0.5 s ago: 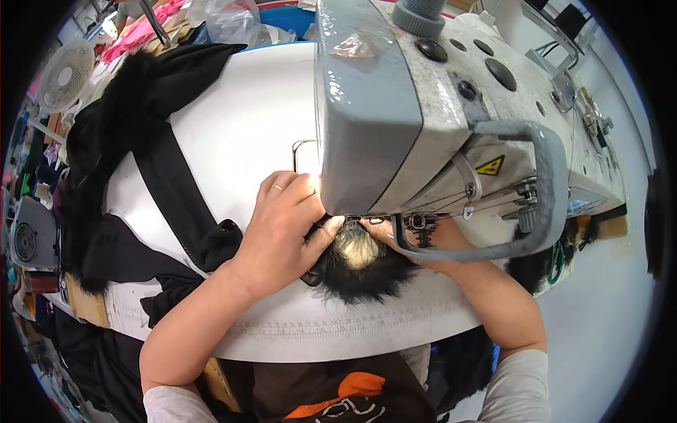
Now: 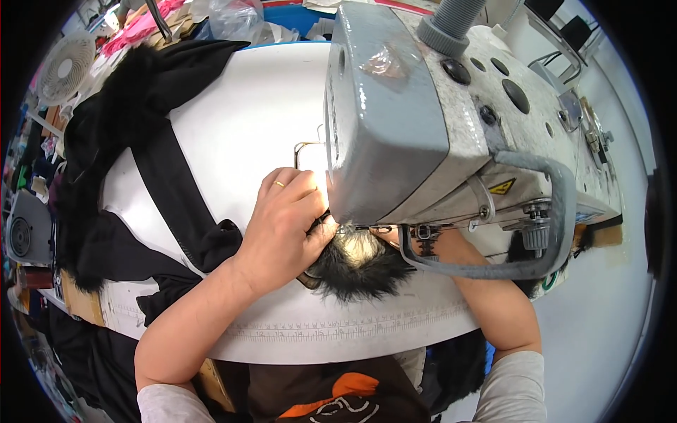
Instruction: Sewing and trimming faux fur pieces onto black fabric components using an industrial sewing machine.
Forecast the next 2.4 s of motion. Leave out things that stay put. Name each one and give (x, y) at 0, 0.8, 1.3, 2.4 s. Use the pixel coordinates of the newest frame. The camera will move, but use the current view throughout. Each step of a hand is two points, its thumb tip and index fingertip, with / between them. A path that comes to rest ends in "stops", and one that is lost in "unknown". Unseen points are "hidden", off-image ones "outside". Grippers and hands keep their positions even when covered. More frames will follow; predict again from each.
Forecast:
left hand: (327, 230)/(320, 220) (326, 218)/(319, 212) (321, 215)/(315, 209) (329, 221)/(317, 216)
right hand: (379, 229)/(383, 212) (369, 220)/(372, 195) (377, 222)/(376, 202) (371, 220)/(376, 203)

